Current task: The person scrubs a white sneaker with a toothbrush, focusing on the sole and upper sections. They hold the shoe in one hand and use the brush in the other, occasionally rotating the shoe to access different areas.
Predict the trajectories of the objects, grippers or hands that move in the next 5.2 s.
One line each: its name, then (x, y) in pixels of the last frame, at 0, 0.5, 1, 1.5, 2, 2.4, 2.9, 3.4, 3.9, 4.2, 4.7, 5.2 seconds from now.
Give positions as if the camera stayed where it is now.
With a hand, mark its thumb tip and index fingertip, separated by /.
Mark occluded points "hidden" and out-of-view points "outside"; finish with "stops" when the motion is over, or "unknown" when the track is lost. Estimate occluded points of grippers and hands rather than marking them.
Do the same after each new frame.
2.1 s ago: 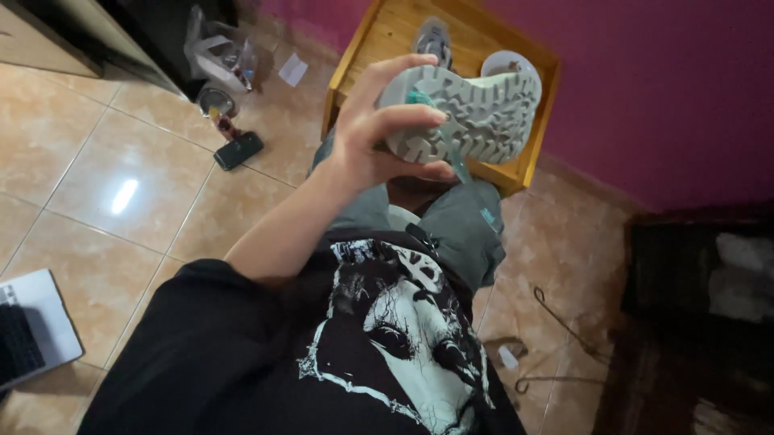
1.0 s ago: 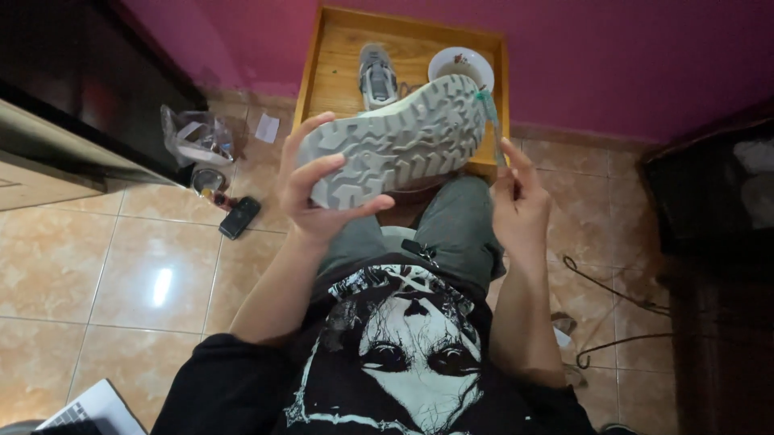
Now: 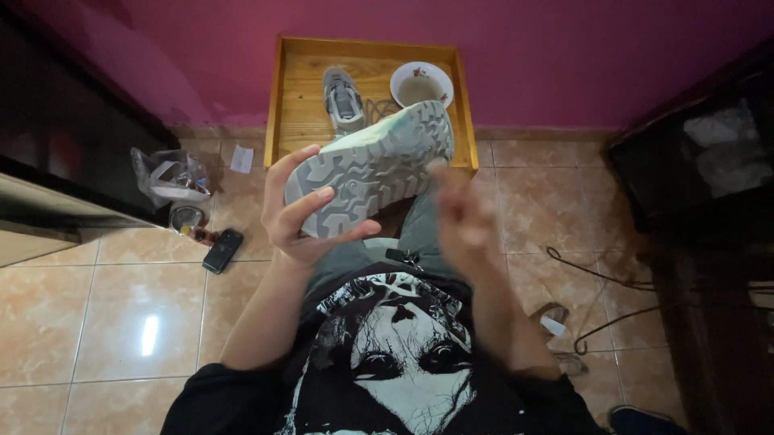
white sneaker with gray treaded sole: (371, 169) (367, 166) (366, 162) (373, 164) (380, 170) (392, 180) (374, 169) (354, 162) (367, 167) (365, 164) (370, 167) (361, 167)
clear green toothbrush: (433, 166) (461, 151) (391, 202) (371, 221) (379, 225) (390, 225) (380, 220) (442, 172) (454, 151) (392, 198) (379, 215) (458, 149)
left hand: (382, 224)/(333, 189) (370, 227)/(299, 186) (370, 220)/(293, 184) (377, 217)/(304, 175) (381, 227)/(335, 183) (394, 235)/(358, 189) (380, 222)/(326, 177) (358, 225)/(277, 180) (370, 232)/(292, 186) (376, 216)/(310, 176) (384, 217)/(329, 177) (364, 234)/(286, 193)
right hand: (439, 204)/(431, 178) (468, 174)/(462, 147) (408, 226)/(393, 199) (398, 243)/(380, 214) (405, 242)/(381, 216) (409, 239)/(386, 214) (409, 236)/(387, 212) (462, 192)/(448, 178) (462, 182)/(458, 156) (404, 229)/(396, 200) (401, 239)/(387, 212) (466, 185)/(463, 159)

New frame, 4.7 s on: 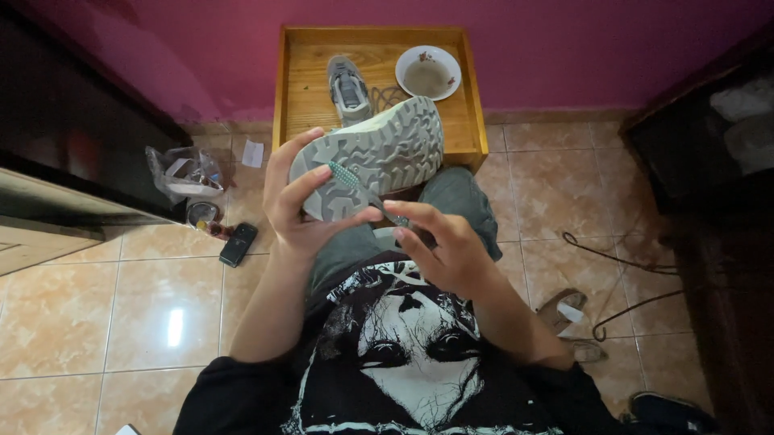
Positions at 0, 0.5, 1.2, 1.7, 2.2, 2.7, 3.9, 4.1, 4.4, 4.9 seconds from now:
white sneaker with gray treaded sole: (368, 156) (359, 156) (352, 152) (348, 147) (350, 147) (349, 146) (350, 149) (352, 153) stops
clear green toothbrush: (380, 204) (461, 135) (457, 143) (445, 149) (407, 182) (400, 188) (464, 140) (442, 144) (432, 141) (457, 147)
left hand: (384, 206)/(326, 167) (364, 224)/(283, 184) (360, 218)/(270, 182) (359, 205)/(275, 168) (360, 201)/(276, 167) (354, 195)/(270, 166) (353, 195)/(263, 169) (357, 198)/(267, 174) (361, 202)/(273, 175) (359, 202)/(273, 176)
right hand: (404, 228)/(388, 201) (470, 171)/(466, 144) (466, 172)/(461, 142) (451, 174)/(441, 143) (432, 204)/(415, 178) (423, 211)/(407, 185) (450, 191)/(459, 154) (447, 181)/(449, 146) (457, 172)/(454, 142) (479, 158)/(463, 134)

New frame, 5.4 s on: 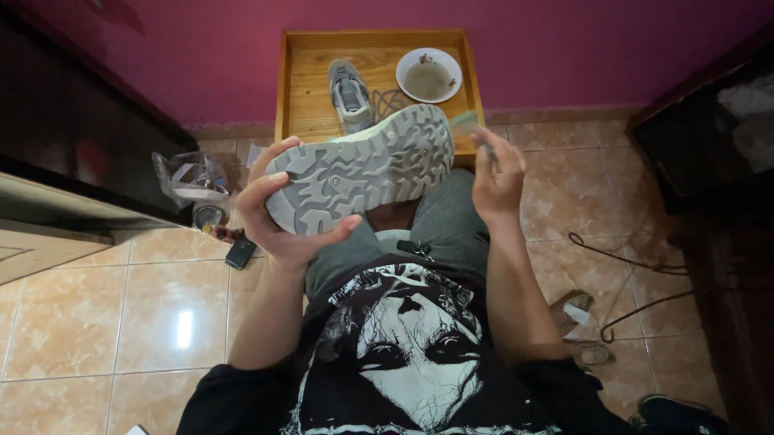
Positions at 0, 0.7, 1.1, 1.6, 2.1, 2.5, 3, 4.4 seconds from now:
white sneaker with gray treaded sole: (362, 170) (364, 171) (364, 173) (362, 172) (357, 173) (359, 172) (360, 171) (337, 160)
clear green toothbrush: (484, 143) (483, 171) (471, 154) (478, 149) (492, 146) (471, 154) (476, 138) (434, 154)
left hand: (362, 216)/(282, 181) (364, 217)/(287, 176) (367, 217)/(293, 176) (366, 215)/(288, 175) (363, 215)/(283, 176) (365, 214)/(286, 176) (367, 216)/(289, 175) (350, 214)/(255, 199)
right hand: (487, 151)/(476, 130) (481, 149)/(476, 129) (480, 147)/(472, 128) (474, 151)/(468, 137) (481, 150)/(474, 133) (474, 152)/(465, 132) (472, 157)/(460, 142) (451, 185)/(435, 153)

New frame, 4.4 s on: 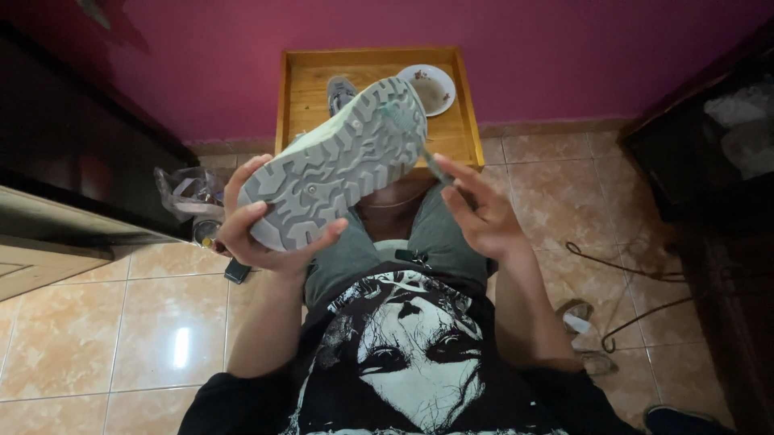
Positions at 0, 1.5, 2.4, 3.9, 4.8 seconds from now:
white sneaker with gray treaded sole: (335, 164) (336, 166) (351, 154) (333, 153) (336, 154)
clear green toothbrush: (428, 160) (403, 184) (411, 159) (417, 162) (419, 161)
left hand: (348, 216)/(257, 202) (348, 239)/(247, 220) (364, 193)/(291, 180) (347, 197)/(261, 186) (350, 201)/(266, 187)
right hand: (446, 188)/(429, 158) (433, 210)/(415, 180) (426, 186)/(414, 162) (436, 185)/(424, 158) (433, 185)/(423, 156)

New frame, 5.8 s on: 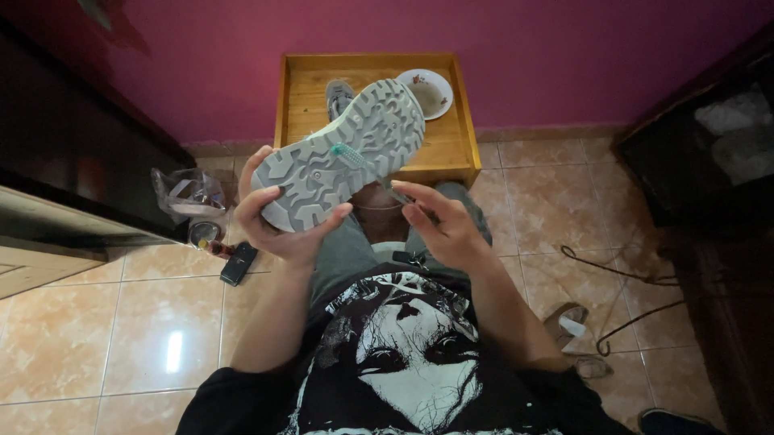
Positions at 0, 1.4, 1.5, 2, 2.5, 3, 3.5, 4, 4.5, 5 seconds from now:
white sneaker with gray treaded sole: (340, 157) (347, 158) (352, 161) (364, 164) (356, 161) (341, 164) (371, 190) (379, 179) (382, 183) (373, 191)
clear green toothbrush: (388, 187) (363, 213) (365, 214) (368, 211) (370, 204) (442, 150) (517, 143) (546, 162) (540, 158) (560, 179)
left hand: (352, 203)/(273, 192) (358, 205)/(276, 191) (362, 207)/(285, 190) (371, 210)/(301, 183) (369, 204)/(302, 179) (353, 216)/(279, 200) (364, 248)/(289, 217) (312, 196)/(258, 134) (320, 208)/(288, 159) (258, 224)/(265, 167)
right hand: (410, 206)/(398, 181) (389, 229)/(370, 208) (391, 226)/(371, 205) (386, 224)/(369, 201) (394, 228)/(380, 205) (459, 178)/(450, 161) (495, 168)/(473, 183) (480, 184)/(490, 176) (493, 183)/(491, 166) (477, 208)/(497, 190)

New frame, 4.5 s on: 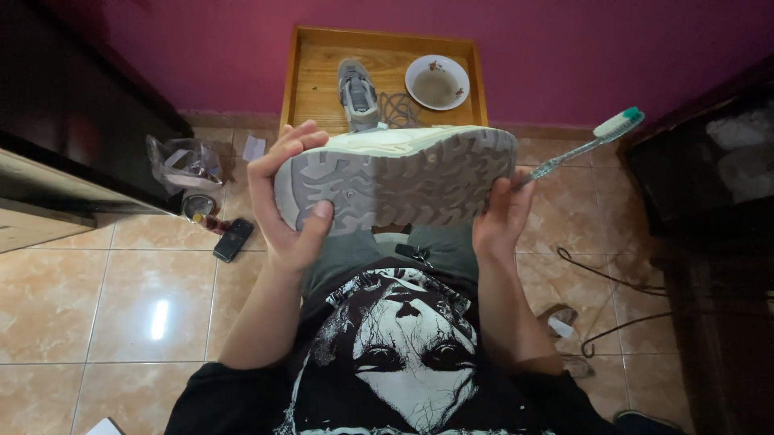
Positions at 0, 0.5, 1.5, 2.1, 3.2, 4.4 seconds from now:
white sneaker with gray treaded sole: (394, 176) (386, 185) (361, 192) (335, 164) (334, 166) (331, 155)
clear green toothbrush: (558, 163) (578, 188) (531, 144) (371, 207) (420, 169) (406, 158)
left hand: (331, 202)/(301, 146) (265, 215)/(274, 153) (242, 263)/(268, 215) (251, 257)/(259, 215) (246, 248)/(261, 210) (263, 224)/(272, 187)
right hand: (506, 185)/(505, 166) (489, 210)/(511, 193) (531, 182)/(493, 182) (398, 230)/(392, 221) (426, 195)/(424, 175) (409, 192)/(410, 194)

